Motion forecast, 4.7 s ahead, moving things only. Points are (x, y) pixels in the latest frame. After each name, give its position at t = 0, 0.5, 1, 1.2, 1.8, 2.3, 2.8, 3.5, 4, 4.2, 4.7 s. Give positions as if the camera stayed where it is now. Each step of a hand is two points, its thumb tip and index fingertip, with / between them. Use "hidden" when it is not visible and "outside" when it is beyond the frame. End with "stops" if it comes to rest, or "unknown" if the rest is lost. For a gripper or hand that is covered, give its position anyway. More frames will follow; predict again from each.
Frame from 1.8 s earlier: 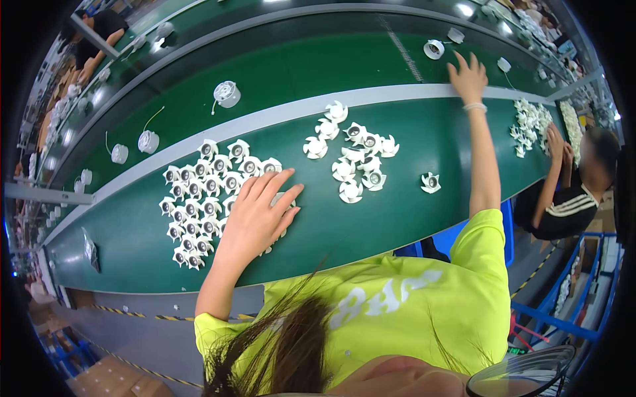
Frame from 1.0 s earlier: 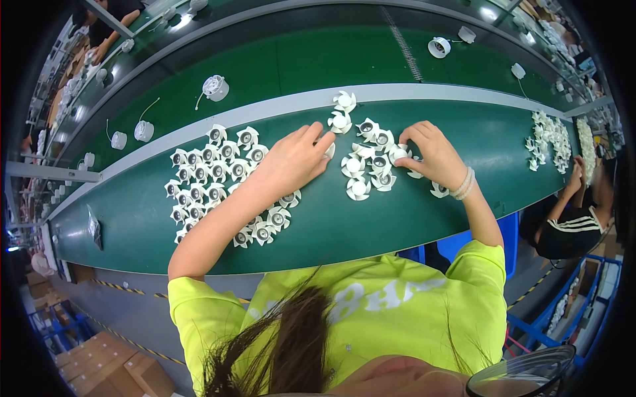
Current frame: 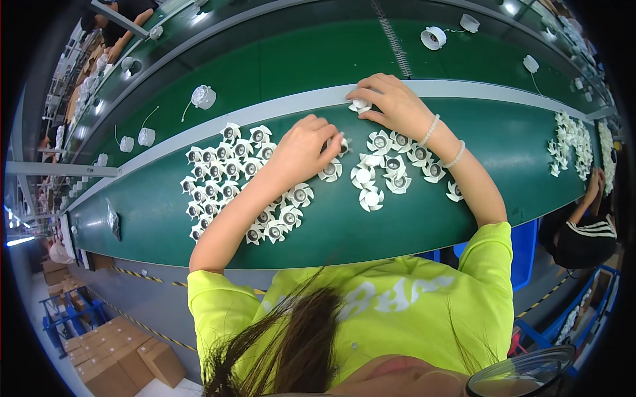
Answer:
white round fan housing with wire: (433, 38) (433, 38) (433, 38) (433, 38) (433, 38) (433, 38) (433, 38) (433, 38) (433, 38) (301, 40) (207, 131)
white fan impeller: (360, 103) (370, 122) (372, 114) stops
white fan impeller: (372, 198) (372, 198) (377, 195) (387, 203) hidden hidden hidden hidden (375, 222) stops
left hand: (335, 144)/(334, 130) (364, 161)/(367, 150) (367, 165)/(385, 146) (368, 149)/(372, 140) (138, 174)/(132, 168) (132, 202)/(123, 203) (138, 226)/(133, 217) (137, 214)/(138, 218) (133, 218)/(133, 223) (132, 209)/(132, 214) (134, 218)/(136, 223)
right hand: (362, 107)/(356, 91) (375, 115)/(370, 103) (386, 210)/(377, 200) (400, 207)/(397, 196) (379, 194)/(362, 185) (367, 188)/(342, 183) (372, 183)/(347, 176) (374, 189)/(351, 179) (341, 89)/(321, 74) (318, 35)/(322, 22) (285, 118)/(267, 95)

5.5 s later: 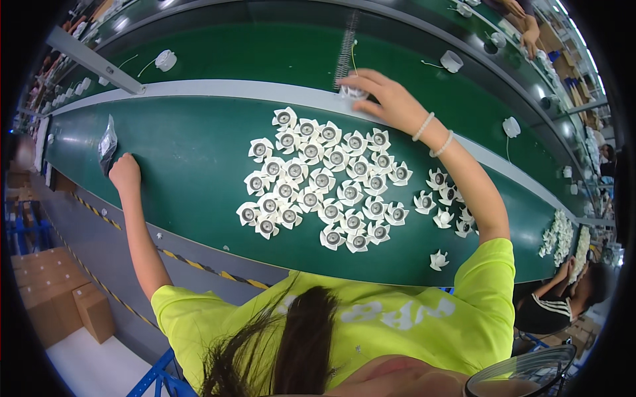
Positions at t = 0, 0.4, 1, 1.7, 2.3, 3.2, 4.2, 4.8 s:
clear plastic bag of black parts: (107, 145) (107, 145) (107, 145) (107, 145) (107, 145) (107, 145) (107, 145) (135, 128)
white round fan housing with wire: (353, 92) (192, 56) stops
white round fan housing with wire: (451, 62) (448, 68) (395, 121) (332, 43) stops
white round fan housing with wire: (511, 127) (511, 127) (511, 127) (475, 102) (465, 129) (425, 175) (411, 161) (410, 158)
left hand: (128, 157)/(124, 163) (130, 150)/(126, 157) (128, 154)/(124, 164) (125, 146)/(122, 155) (455, 137)/(444, 135) (452, 140)/(437, 135) (180, 131)/(169, 122) (141, 145)/(138, 128)
right hand: (359, 102)/(346, 81) (444, 73)/(436, 58) (388, 132)/(384, 103) (471, 114)/(472, 96) (485, 132)/(481, 125) (429, 191)/(441, 176) (410, 178)/(405, 148) (412, 171)/(410, 141)

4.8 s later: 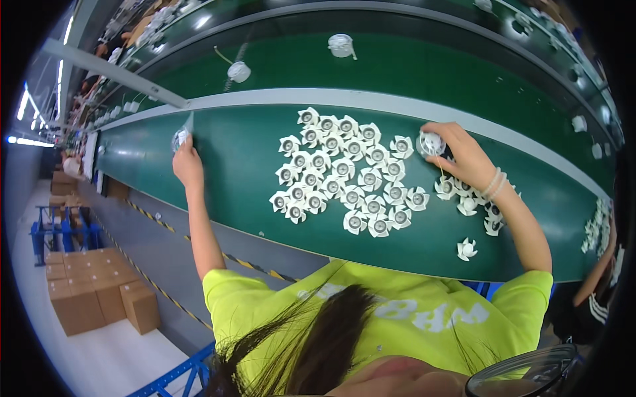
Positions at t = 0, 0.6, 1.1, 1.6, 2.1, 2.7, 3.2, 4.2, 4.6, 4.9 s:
clear plastic bag of black parts: (183, 136) (241, 130) (228, 140) hidden hidden (243, 131) stops
white round fan housing with wire: (430, 144) (420, 70) stops
left hand: (189, 150)/(186, 136) (255, 138)/(243, 127) (246, 140)/(217, 125) (241, 146)/(230, 130) (241, 138)/(226, 122) (251, 135)/(230, 121) (249, 136)/(234, 123) stops
right hand: (438, 159)/(432, 128) (307, 127)/(291, 117) (237, 142)/(233, 135) (222, 147)/(226, 144) (226, 141)/(228, 141) (246, 124)/(244, 119) (492, 137)/(490, 132) (486, 155)/(485, 145) stops

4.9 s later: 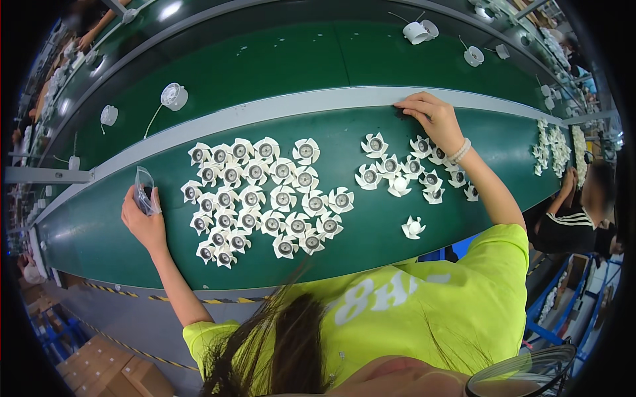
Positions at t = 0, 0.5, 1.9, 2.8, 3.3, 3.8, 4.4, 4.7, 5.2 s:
white round fan housing with wire: (414, 33) (414, 33) (414, 33) (294, 130) (163, 94) stops
white round fan housing with wire: (428, 30) (428, 30) (428, 30) (428, 30) (337, 14) (295, 132) (282, 132) (211, 74) (211, 74)
white round fan housing with wire: (473, 57) (473, 57) (473, 57) (473, 57) (473, 57) (473, 57) (473, 57) (365, 34) (297, 156)
white fan impeller: hidden hidden hidden hidden (319, 161) (313, 149) hidden hidden hidden
white fan impeller: hidden hidden hidden hidden hidden hidden (295, 161) (314, 144) hidden
left hand: (154, 191)/(135, 186) (154, 191)/(136, 184) (162, 196)/(133, 180) (305, 175)/(296, 164) (328, 185)/(321, 171) (315, 178)/(300, 167) (306, 175)/(297, 166) (322, 182)/(313, 161) (293, 166)/(274, 145)
right hand: (406, 114)/(399, 107) (408, 113)/(401, 105) (397, 109)/(400, 108) (329, 129)/(333, 109) (343, 27)/(327, 11) (335, 138)/(333, 113) (326, 139)/(307, 103) (368, 43)/(350, 23) (327, 159)/(329, 138)

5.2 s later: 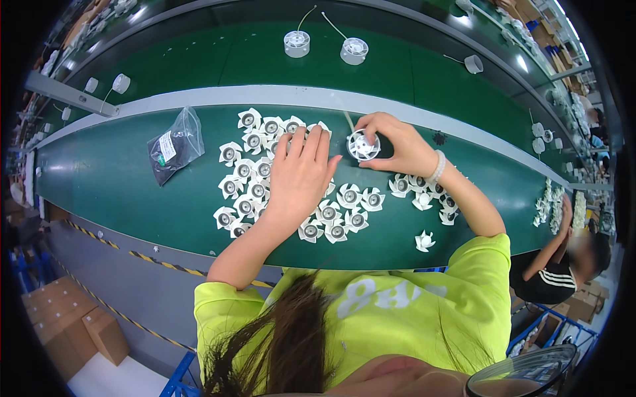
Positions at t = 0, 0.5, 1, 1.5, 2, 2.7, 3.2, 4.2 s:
white round fan housing with wire: (363, 145) (366, 77) stops
white round fan housing with wire: (473, 65) (465, 60) (389, 116) (382, 99) (408, 89) stops
white fan impeller: (320, 132) (358, 145) (360, 139) hidden hidden hidden hidden hidden
left hand: (334, 157)/(324, 133) (357, 178)/(358, 148) (356, 174)/(356, 149) (369, 219)/(377, 206) (370, 183)/(370, 168) (408, 133)/(419, 125) (401, 129)/(405, 125) (396, 163)/(404, 157)
right hand: (366, 160)/(375, 141) (462, 66)/(460, 47) (383, 126)/(389, 106) (372, 115)/(381, 91) (382, 145)/(385, 140) (451, 146)/(452, 142) (414, 174)/(416, 172) (420, 180)/(417, 176)

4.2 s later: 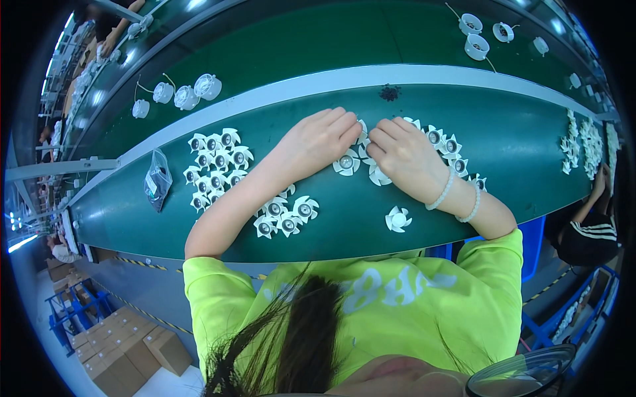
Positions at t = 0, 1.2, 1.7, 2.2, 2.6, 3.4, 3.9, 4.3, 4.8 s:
white fan impeller: (346, 162) (346, 162) (346, 162) (347, 162) (350, 165) (351, 166) (352, 166) (319, 129) (294, 106)
left hand: (347, 138)/(353, 130) (363, 102)/(372, 95) (329, 97)/(327, 94) (336, 159)/(337, 155) (343, 164)/(343, 160) (345, 180)/(349, 170) (347, 168)/(349, 164) (312, 132)/(315, 130) (284, 99)/(286, 98)
right hand: (382, 150)/(377, 146) (391, 131)/(391, 127) (400, 145)/(400, 140) (403, 151)/(403, 146) (405, 152)/(405, 151) (410, 161)/(407, 158) (413, 168)/(408, 159) (415, 171)/(411, 164) (355, 58)/(333, 49)

